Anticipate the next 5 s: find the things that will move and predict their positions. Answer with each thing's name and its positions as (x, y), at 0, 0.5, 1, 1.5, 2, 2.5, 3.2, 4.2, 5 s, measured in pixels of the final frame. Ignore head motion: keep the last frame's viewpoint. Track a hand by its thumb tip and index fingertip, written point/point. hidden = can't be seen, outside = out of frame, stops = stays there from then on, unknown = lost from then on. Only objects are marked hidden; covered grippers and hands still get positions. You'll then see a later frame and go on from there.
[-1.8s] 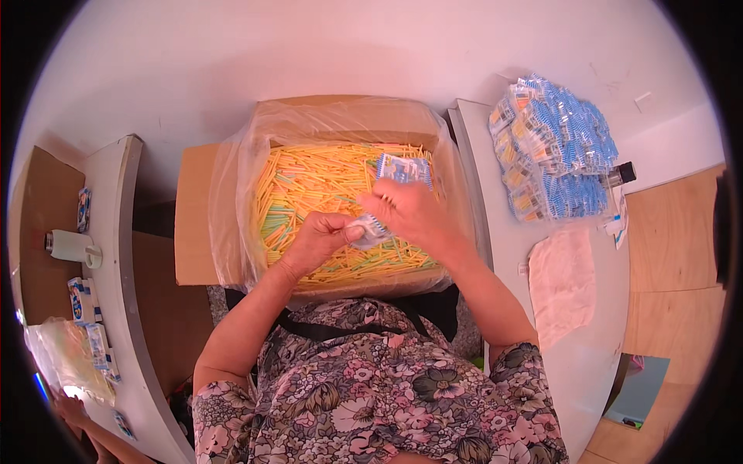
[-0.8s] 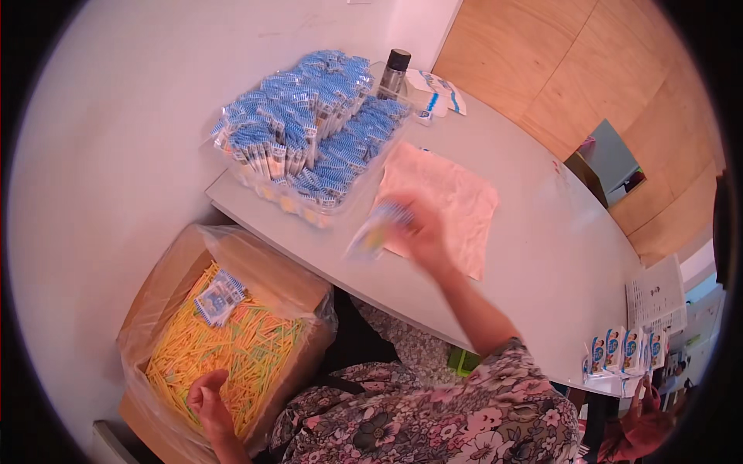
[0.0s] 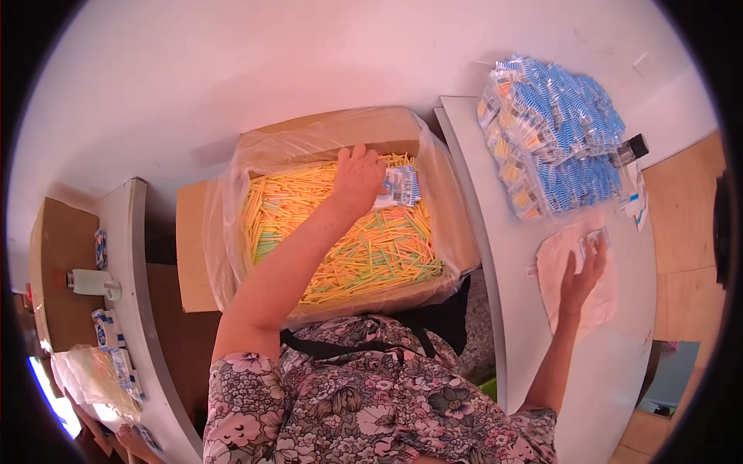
small blue-striped plastic packet: (396, 187) (397, 186) (358, 256) (301, 276) (265, 266) (278, 267) (284, 267) (313, 273) (322, 260)
bunch of mostly yellow straws: hidden hidden hidden hidden hidden hidden (282, 204) (321, 236) (340, 175)
left hand: (379, 188)/(380, 171) (374, 170)/(380, 168) (342, 257)/(337, 258) (289, 279)/(293, 277) (267, 272)/(268, 257) (276, 273)/(279, 263) (279, 274)/(283, 259) (303, 271)/(303, 269) (305, 264)/(308, 257)
right hand: (577, 253)/(590, 239) (538, 253)/(542, 237) (366, 241)/(366, 240) (273, 207)/(272, 204) (269, 207)/(267, 204) (266, 204)/(266, 203) (298, 201)/(297, 194) (310, 239)/(317, 247) (324, 167)/(323, 174)

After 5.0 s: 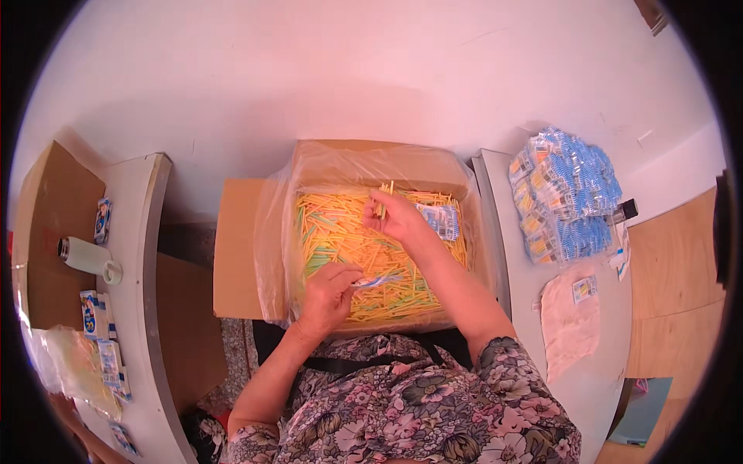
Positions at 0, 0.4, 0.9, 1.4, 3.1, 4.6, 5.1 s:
small blue-striped plastic packet: (376, 280) (373, 273) (430, 305) (425, 307) (426, 304) (447, 315) (430, 284)
bunch of mostly yellow straws: (384, 202) (385, 229) (416, 267) (408, 274) (412, 262) (436, 272) (448, 284)
left hand: (352, 282)/(359, 275) (363, 276)/(370, 266) (413, 299)/(420, 292) (406, 301)/(408, 295) (401, 293)/(410, 285) (434, 302)/(438, 297) (412, 279)/(417, 280)
right hand: (371, 191)/(368, 198) (372, 226)/(363, 232) (402, 269)/(382, 261) (395, 259)/(409, 260) (404, 258)/(412, 259) (420, 272)/(427, 270) (433, 276)/(439, 277)

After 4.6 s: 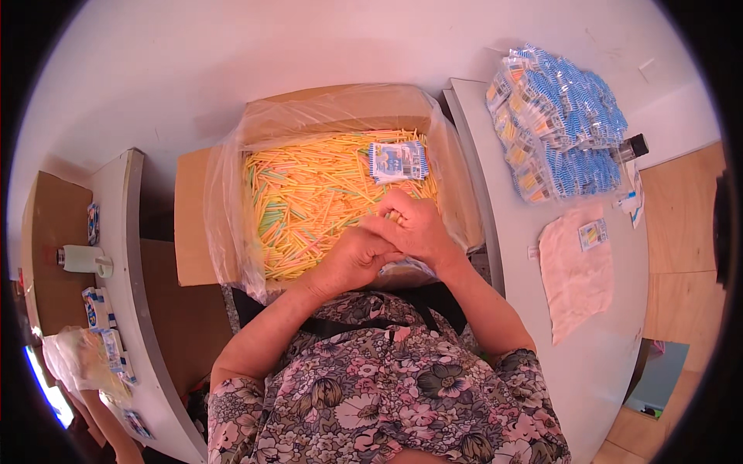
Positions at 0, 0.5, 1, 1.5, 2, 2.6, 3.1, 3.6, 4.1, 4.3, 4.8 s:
small blue-striped plastic packet: (405, 268) (382, 232) (372, 229) (373, 232) (380, 236) (384, 224) (587, 249) (591, 234) stops
bunch of mostly yellow straws: (395, 218) (411, 231) (427, 243) (430, 240) (401, 222) (385, 228) hidden hidden hidden hidden hidden
left hand: (399, 254)/(403, 248) (371, 228)/(379, 229) (364, 227)/(369, 228) (362, 238)/(364, 233) (368, 244)/(372, 235) (370, 225)/(378, 223) (395, 261)/(400, 254) (405, 234)/(408, 222) (386, 164)/(386, 142) (387, 151)/(385, 144) (388, 127)/(385, 125)
right hand: (373, 219)/(385, 216) (403, 224)/(412, 224) (405, 225)/(419, 231) (402, 214)/(416, 223) (383, 192)/(399, 202) (401, 206)/(399, 199) (589, 251)/(594, 243) (604, 240)/(615, 235) (566, 260)/(576, 249) (525, 243)/(530, 231) (427, 165)/(443, 140)

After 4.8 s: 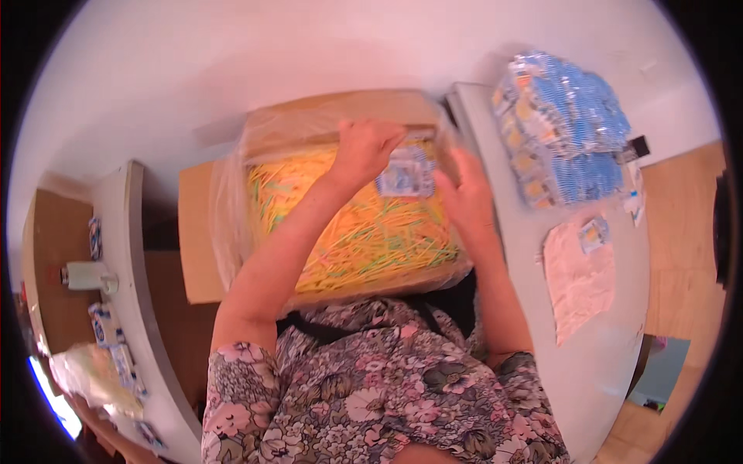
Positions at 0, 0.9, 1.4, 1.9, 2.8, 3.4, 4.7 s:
small blue-striped plastic packet: (401, 157) (210, 211) (236, 253) (334, 265) (386, 287) (398, 278) (383, 232)
bunch of green straws: hidden hidden (294, 225) (320, 226) (390, 224) stops
left hand: (394, 136)/(391, 133) (204, 210)/(217, 209) (225, 253)/(228, 251) (328, 252)/(329, 248) (380, 279)/(383, 275) (388, 267)/(389, 262) (374, 231)/(380, 227)
right hand: (434, 175)/(449, 149) (292, 225)/(292, 219) (307, 217)/(311, 218) (338, 227)/(332, 216) (380, 198)/(392, 206) (371, 218)/(385, 221) (388, 195)/(402, 201)

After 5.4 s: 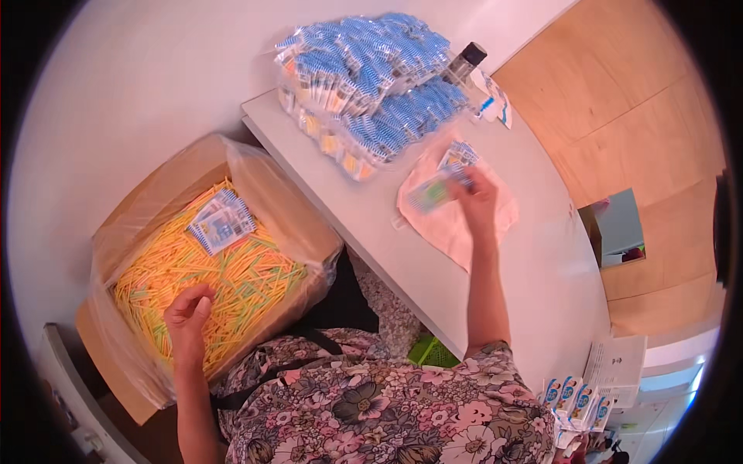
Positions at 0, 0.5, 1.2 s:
small blue-striped plastic packet: (439, 190) (459, 165) (433, 183)
small blue-striped plastic packet: (223, 226) (235, 215) (194, 199)
left hand: (209, 297)/(210, 287) (233, 238)/(224, 217) (188, 210)/(185, 213)
right hand: (447, 186)/(448, 174) (447, 171)/(456, 154) (310, 257)/(299, 249)

